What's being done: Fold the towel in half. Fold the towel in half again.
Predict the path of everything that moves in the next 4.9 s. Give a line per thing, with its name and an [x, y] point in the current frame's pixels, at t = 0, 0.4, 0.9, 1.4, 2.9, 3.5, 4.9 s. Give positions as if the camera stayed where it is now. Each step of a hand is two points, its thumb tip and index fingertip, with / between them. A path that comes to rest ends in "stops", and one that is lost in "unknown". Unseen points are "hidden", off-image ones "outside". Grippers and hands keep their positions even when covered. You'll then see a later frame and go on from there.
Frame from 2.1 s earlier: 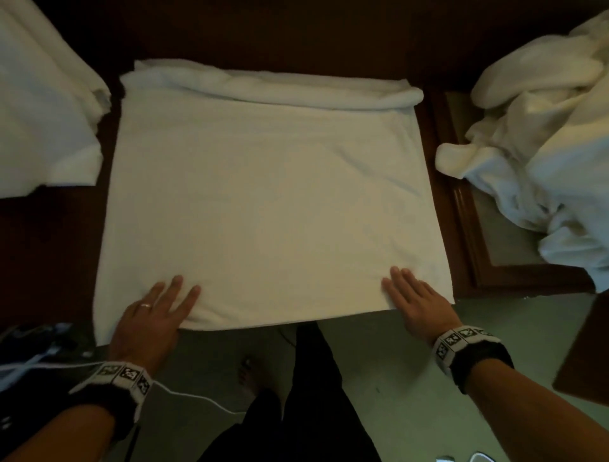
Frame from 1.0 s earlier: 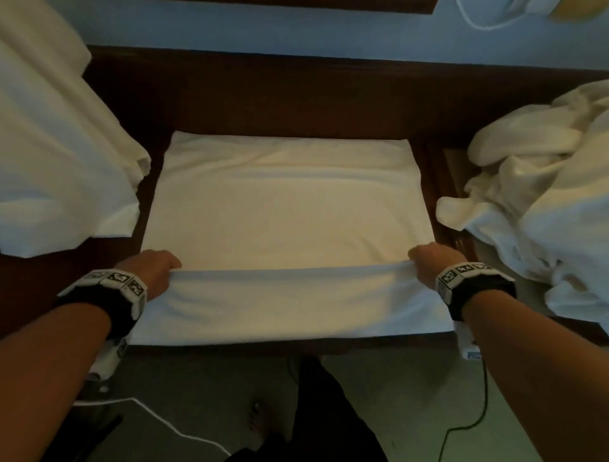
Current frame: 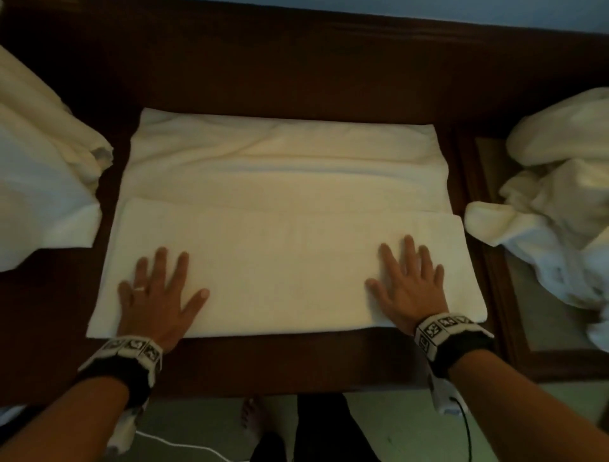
white hotel towel with gold lettering: [287, 227] [280, 269] [268, 260] [269, 262] [291, 255] [288, 310] [287, 271]
left hand: [201, 292]/[181, 255] [201, 342]/[174, 309] [227, 310]/[201, 271] [230, 306]/[206, 264] [211, 168]/[207, 152] [171, 227]/[168, 219] [226, 334]/[243, 297]
right hand: [371, 281]/[387, 245] [352, 339]/[374, 293] [308, 334]/[314, 286] [356, 299]/[366, 260] [387, 167]/[391, 157] [446, 233]/[445, 227] [416, 331]/[396, 297]

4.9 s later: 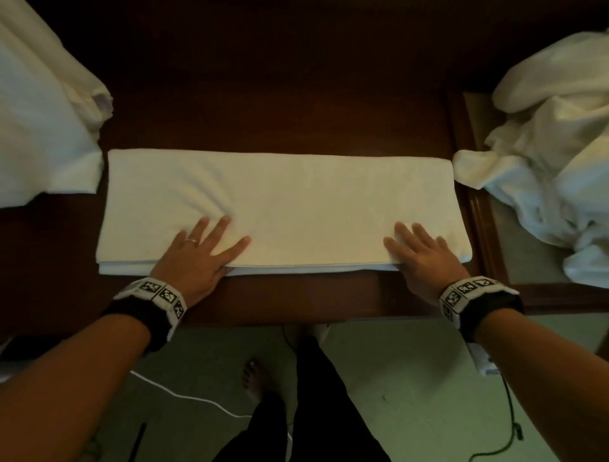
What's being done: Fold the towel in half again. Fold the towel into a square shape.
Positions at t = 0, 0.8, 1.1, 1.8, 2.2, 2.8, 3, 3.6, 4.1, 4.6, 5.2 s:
white hotel towel with gold lettering: [284, 211] [288, 214] [279, 214] [257, 220] [259, 218] [332, 183] [374, 164] [349, 194] [362, 188] [359, 196] [355, 203]
left hand: [227, 271]/[242, 237] [146, 283]/[175, 243] [196, 271]/[191, 250] [242, 255]/[221, 225] [311, 258]/[291, 215] [323, 215]/[292, 209] [307, 216]/[294, 212] [275, 221]/[279, 208] [319, 218]/[339, 201] [277, 255]/[297, 242] [282, 270]/[294, 250]
right hand: [405, 265]/[386, 235] [292, 272]/[269, 244] [296, 266]/[267, 242] [429, 261]/[437, 267] [418, 240]/[445, 228] [484, 120]/[483, 99] [510, 65]/[518, 31] [342, 264]/[334, 242] [393, 257]/[398, 238] [377, 291]/[377, 278] [370, 300]/[374, 283]

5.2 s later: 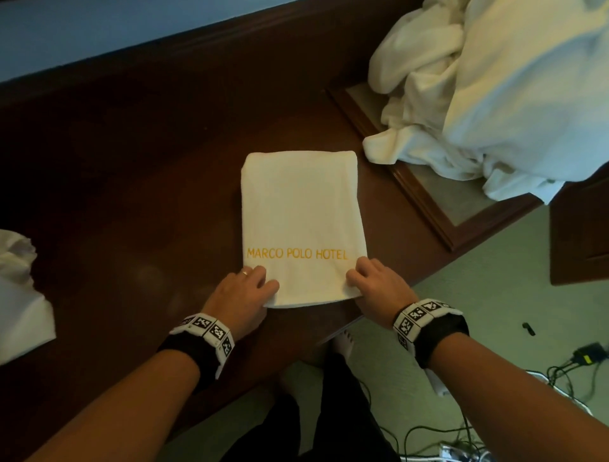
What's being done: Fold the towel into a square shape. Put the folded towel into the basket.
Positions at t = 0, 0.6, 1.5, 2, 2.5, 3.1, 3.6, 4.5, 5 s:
white hotel towel with gold lettering: [303, 227] [303, 227] [411, 95] outside outside outside outside outside [606, 47]
left hand: [269, 315]/[271, 293] [281, 254]/[254, 254] [362, 83]/[324, 71] outside outside outside outside outside outside
right hand: [355, 301]/[351, 285] [328, 253]/[353, 247] [424, 96]/[448, 78] outside outside outside outside outside [599, 68]/[591, 32]

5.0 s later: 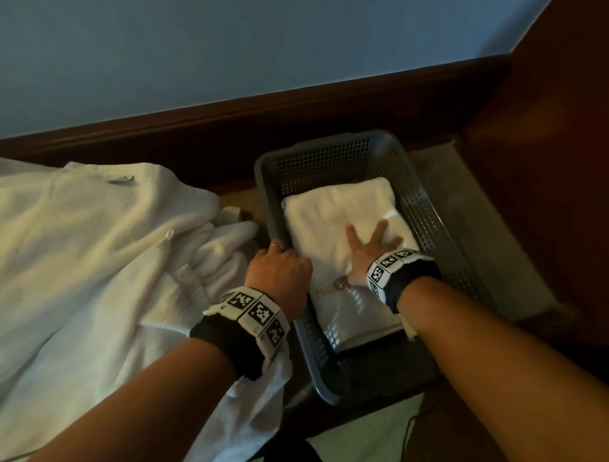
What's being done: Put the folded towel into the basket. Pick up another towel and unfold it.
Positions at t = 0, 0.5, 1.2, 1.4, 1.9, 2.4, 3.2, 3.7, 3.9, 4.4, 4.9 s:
white hotel towel with gold lettering: [347, 257] [342, 251] [323, 307] stops
white hotel towel with lettering and tag: [105, 286] [105, 286] [151, 303] [130, 308] hidden hidden hidden hidden hidden hidden hidden
left hand: [302, 287]/[300, 269] [306, 284]/[299, 267] [57, 211]/[59, 190] [17, 185]/[12, 180] unknown
right hand: [340, 282]/[352, 224] [335, 264]/[351, 226] [143, 197]/[125, 160] [107, 172]/[109, 168] unknown

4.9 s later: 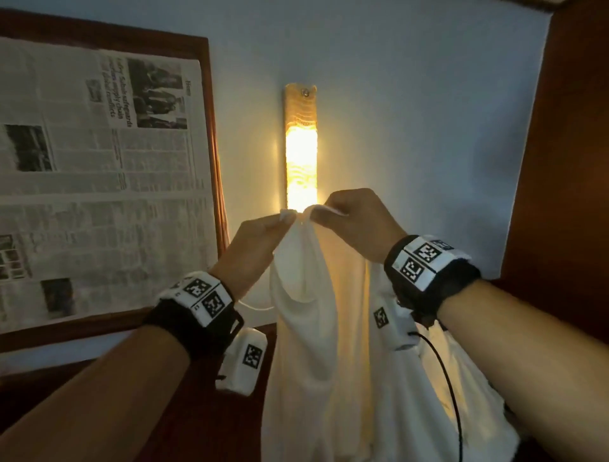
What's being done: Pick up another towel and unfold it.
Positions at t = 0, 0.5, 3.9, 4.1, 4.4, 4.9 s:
white hotel towel with lettering and tag: [333, 343] [330, 367] outside outside outside outside
left hand: [298, 221]/[309, 227] [311, 206]/[312, 227] unknown
right hand: [311, 209]/[333, 228] [345, 268]/[359, 284] [245, 360]/[265, 384] [237, 348]/[261, 376] [245, 431]/[265, 451] [226, 380]/[209, 396]

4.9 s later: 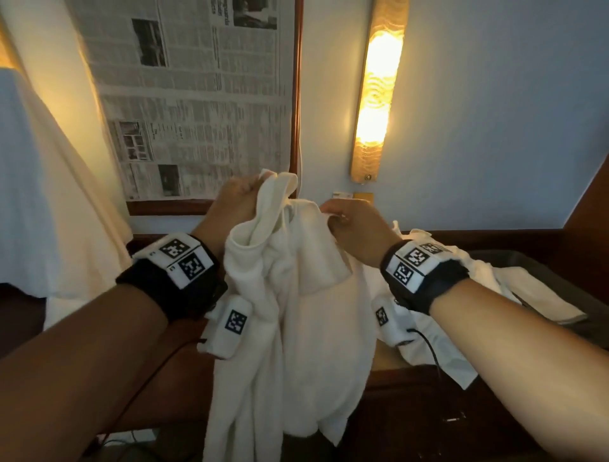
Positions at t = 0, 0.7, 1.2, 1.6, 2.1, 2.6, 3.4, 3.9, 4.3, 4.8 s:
white hotel towel with lettering and tag: [290, 324] [302, 331] [294, 321] [292, 288] [325, 197] [353, 145] [319, 174] [308, 218] [318, 282] [297, 286]
left hand: [276, 180]/[281, 198] [307, 181]/[300, 203] [272, 173]/[271, 186] [277, 138]/[283, 145] outside outside outside/[327, 6] [332, 65]/[333, 90] [326, 135]/[329, 153] [250, 85]/[258, 104]
right hand: [329, 219]/[317, 226] [334, 259]/[349, 268] [378, 268]/[381, 276] [415, 171]/[409, 178] outside outside outside [339, 72]/[333, 86] [344, 150]/[331, 161] [358, 289]/[359, 302]

